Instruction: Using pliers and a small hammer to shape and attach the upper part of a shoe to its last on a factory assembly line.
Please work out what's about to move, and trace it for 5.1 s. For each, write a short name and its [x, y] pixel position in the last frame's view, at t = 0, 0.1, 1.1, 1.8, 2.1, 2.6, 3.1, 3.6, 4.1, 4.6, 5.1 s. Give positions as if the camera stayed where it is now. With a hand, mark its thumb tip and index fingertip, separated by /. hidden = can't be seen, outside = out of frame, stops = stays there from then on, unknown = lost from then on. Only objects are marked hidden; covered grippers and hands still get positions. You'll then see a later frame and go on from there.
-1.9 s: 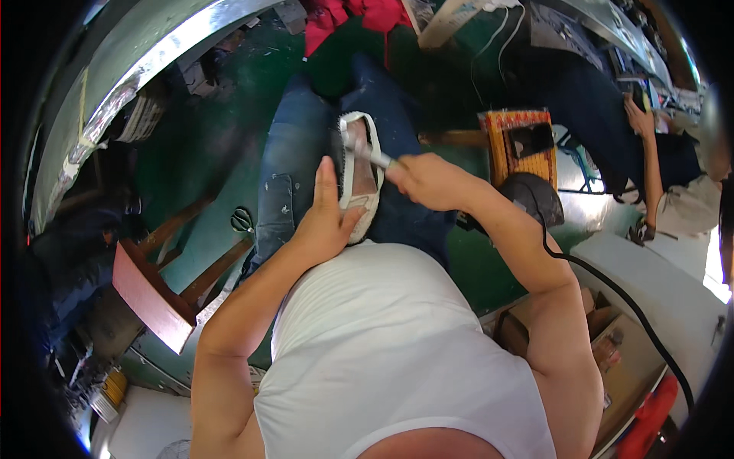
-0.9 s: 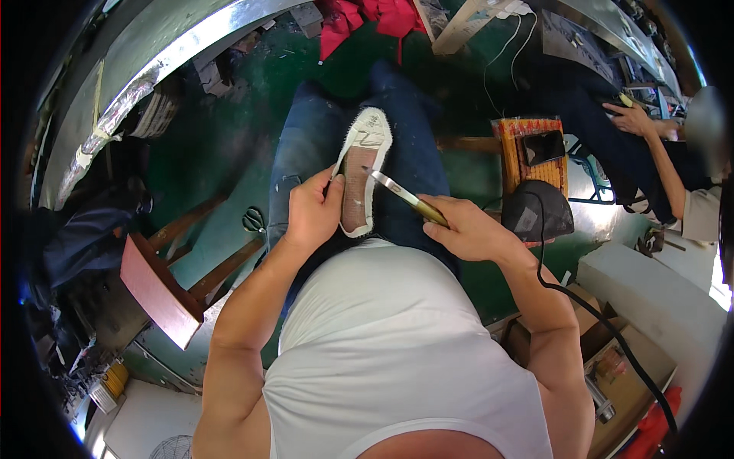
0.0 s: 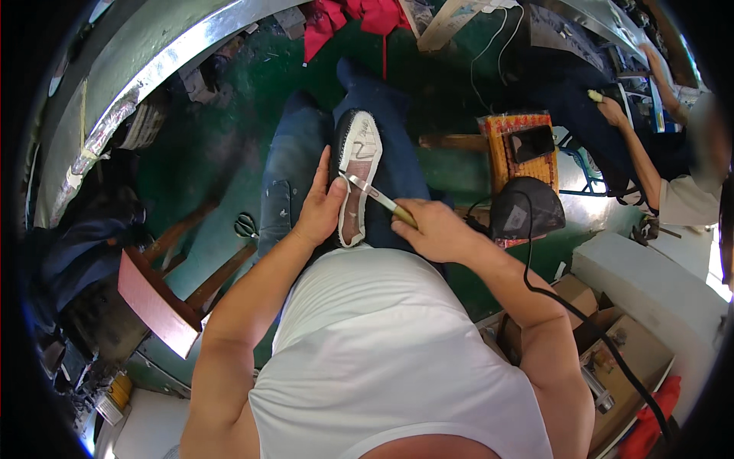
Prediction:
metal lasting pliers with hammer head: [378, 197] [381, 193] [380, 149] [410, 179] [422, 175] [422, 179] [414, 181] [409, 154] [412, 129] [409, 133] [403, 169]
black loafer on a last: [356, 178] [355, 178] [370, 168] [357, 173] [319, 121] [262, 73] outside outside outside stops
left hand: [342, 179]/[328, 150] [341, 179]/[327, 150] [368, 179]/[326, 144] [360, 175]/[342, 142] [251, 102]/[323, 91] [202, 61]/[283, 36] outside outside unknown
right hand: [397, 226]/[395, 208] [406, 206]/[405, 184] [401, 165]/[405, 167] [420, 200]/[415, 208] [426, 193]/[417, 204] [426, 190]/[421, 203] [417, 184]/[413, 199] [419, 155]/[411, 178] [426, 128]/[413, 153] [423, 132]/[407, 158] [415, 168]/[399, 193]

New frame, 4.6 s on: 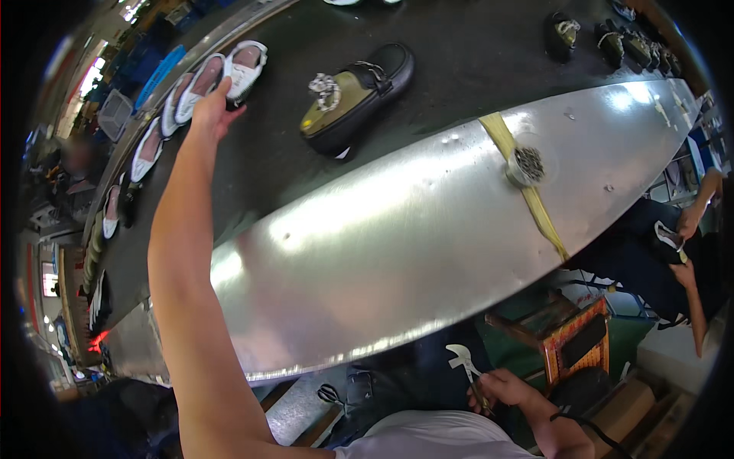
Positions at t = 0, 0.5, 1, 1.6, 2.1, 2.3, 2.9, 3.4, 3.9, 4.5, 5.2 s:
metal lasting pliers with hammer head: [470, 373] [466, 393] [473, 402] [418, 454] [401, 427] [395, 433] [402, 419] [452, 435] [437, 426] [443, 405] [436, 385]
black loafer on a last: [243, 70] [346, 421] [404, 417] outside outside outside [377, 449] [418, 431] [421, 429] [428, 421] [420, 436]
left hand: [228, 76]/[232, 81] [346, 447]/[340, 396] [416, 373]/[409, 358] [372, 444]/[367, 425] [356, 426]/[354, 413] [356, 431]/[352, 415] [370, 433]/[350, 408] [414, 429]/[401, 403] [392, 413]/[404, 395] [405, 403]/[406, 385] [429, 429]/[420, 400]
right hand: [482, 375]/[468, 393] [476, 394]/[462, 407] [470, 419]/[467, 413] outside [406, 441]/[411, 435] [410, 449]/[411, 437] [408, 439]/[417, 433] [472, 448]/[467, 432] [454, 443]/[461, 433] [459, 421]/[464, 406] [446, 399]/[458, 391]

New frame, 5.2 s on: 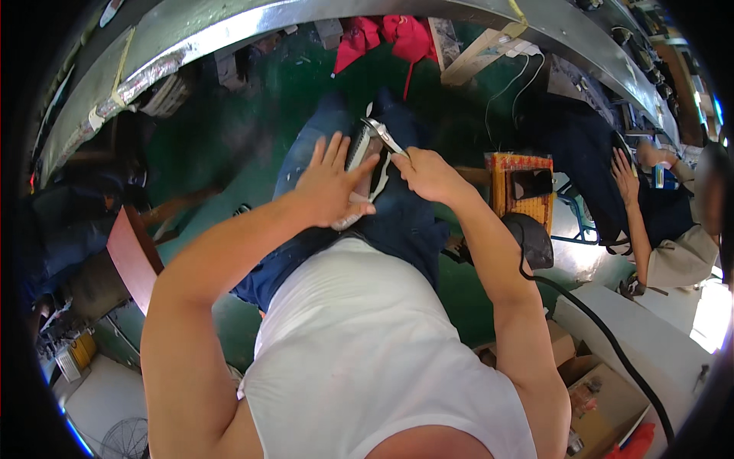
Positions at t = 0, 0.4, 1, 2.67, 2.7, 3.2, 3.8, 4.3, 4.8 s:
metal lasting pliers with hammer head: [388, 139] [390, 161] [442, 191] [420, 191] [421, 191] [424, 159] [399, 177] [384, 216] [426, 196]
black loafer on a last: [365, 172] [363, 174] [374, 163] [386, 182] [387, 182] [381, 182] [383, 182] [380, 185] [368, 160]
left hand: [365, 205]/[369, 147] [355, 213]/[330, 169] [394, 135]/[373, 86] [380, 195]/[363, 147] [381, 195]/[365, 146] [381, 192]/[362, 148] [380, 195]/[361, 147] [361, 218]/[354, 163] [353, 179]/[347, 136]
right hand: [397, 154]/[407, 164] [398, 179]/[395, 193] [435, 206]/[430, 211] [431, 204]/[434, 194] [428, 206]/[432, 199] [430, 179]/[441, 188] [408, 198]/[421, 202] [395, 228]/[415, 230] [431, 192]/[418, 213]

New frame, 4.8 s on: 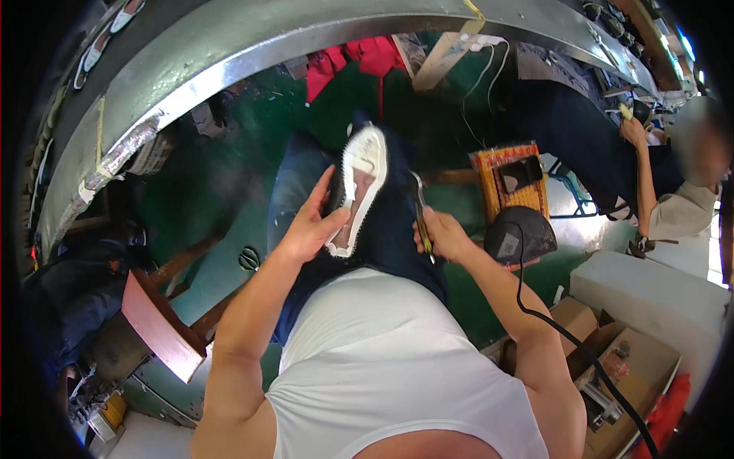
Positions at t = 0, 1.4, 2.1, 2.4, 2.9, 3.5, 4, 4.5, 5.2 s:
metal lasting pliers with hammer head: [421, 212] [367, 151] [418, 243] [439, 246] [401, 218] [403, 200] [405, 184] [407, 206] [408, 245]
black loafer on a last: [358, 190] [277, 90] [360, 198] [348, 186] [224, 24] outside outside stops
left hand: [348, 212]/[334, 170] [233, 100]/[284, 90] [340, 184]/[348, 192] [322, 171]/[343, 173] [252, 56]/[205, 42] outside outside [250, 188]/[242, 165] [274, 299]/[261, 288]
right hand: [425, 208]/[416, 230] [385, 182]/[377, 143] [440, 270]/[446, 262] [444, 273]/[445, 266] [407, 242]/[412, 239] [409, 216]/[407, 221] [410, 199]/[405, 206] [405, 230]/[406, 228] [415, 272]/[418, 257]

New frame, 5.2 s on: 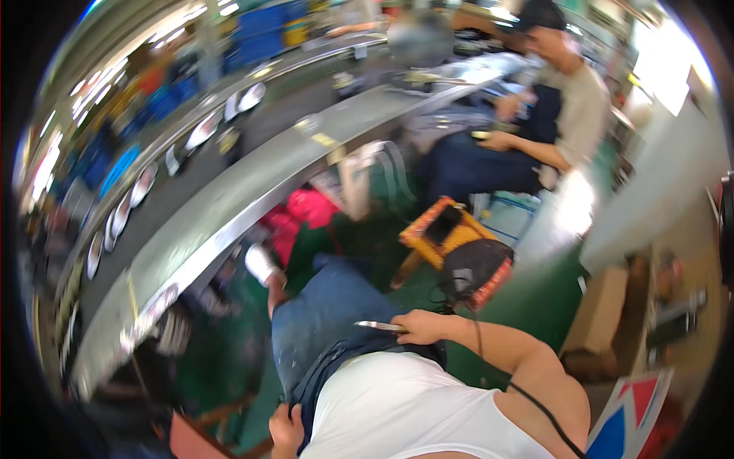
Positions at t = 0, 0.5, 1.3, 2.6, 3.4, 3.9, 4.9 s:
metal lasting pliers with hammer head: [383, 326] [398, 302] [379, 300] [344, 328] [350, 326] [353, 324] [318, 251]
left hand: [301, 410]/[290, 406] [264, 363]/[272, 370] [286, 354]/[264, 350] [287, 362]/[263, 350] [291, 363]/[266, 351] [295, 362]/[271, 348] [223, 312]/[232, 317]
right hand: [400, 343]/[397, 331] [403, 319]/[411, 314] [391, 306]/[394, 294] [361, 339]/[364, 324] [363, 337]/[365, 322] [365, 337]/[368, 322] [334, 264]/[319, 238]

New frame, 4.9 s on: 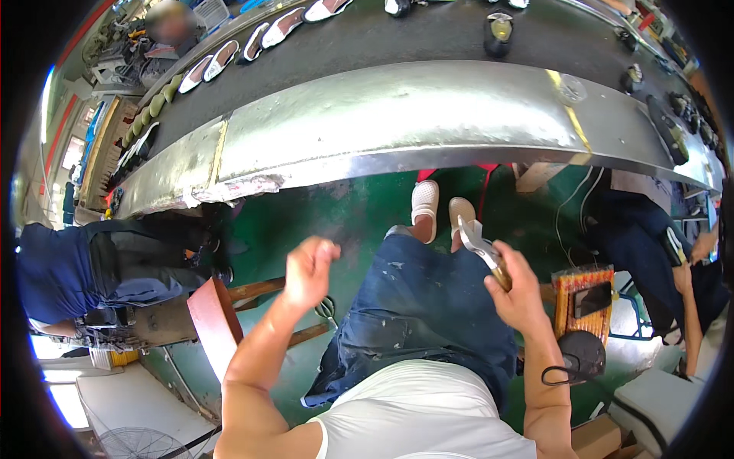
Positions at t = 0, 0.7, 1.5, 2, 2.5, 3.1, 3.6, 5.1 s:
metal lasting pliers with hammer head: [485, 252] [582, 150] [589, 182] [543, 138] [518, 188] [487, 317] [481, 298] [460, 316]
black loafer on a last: [328, 8] [328, 8] outside outside [304, 104] [256, 158] [431, 318] [437, 342]
black loafer on a last: [282, 26] [282, 26] [302, 18] [299, 25] [265, 113] stops
left hand: [327, 244]/[334, 252] [280, 46]/[272, 54] [319, 10]/[297, 21] [319, 24]/[291, 40] [282, 154]/[256, 123] [331, 84]/[321, 80] [421, 352]/[405, 312] [422, 300]/[440, 300]
right hand: [489, 280]/[498, 241] [574, 168]/[589, 149] [581, 195]/[594, 167] [548, 159]/[558, 133] [511, 218]/[526, 194] [479, 341]/[491, 322] [453, 332]/[460, 309] [432, 339]/[439, 323]

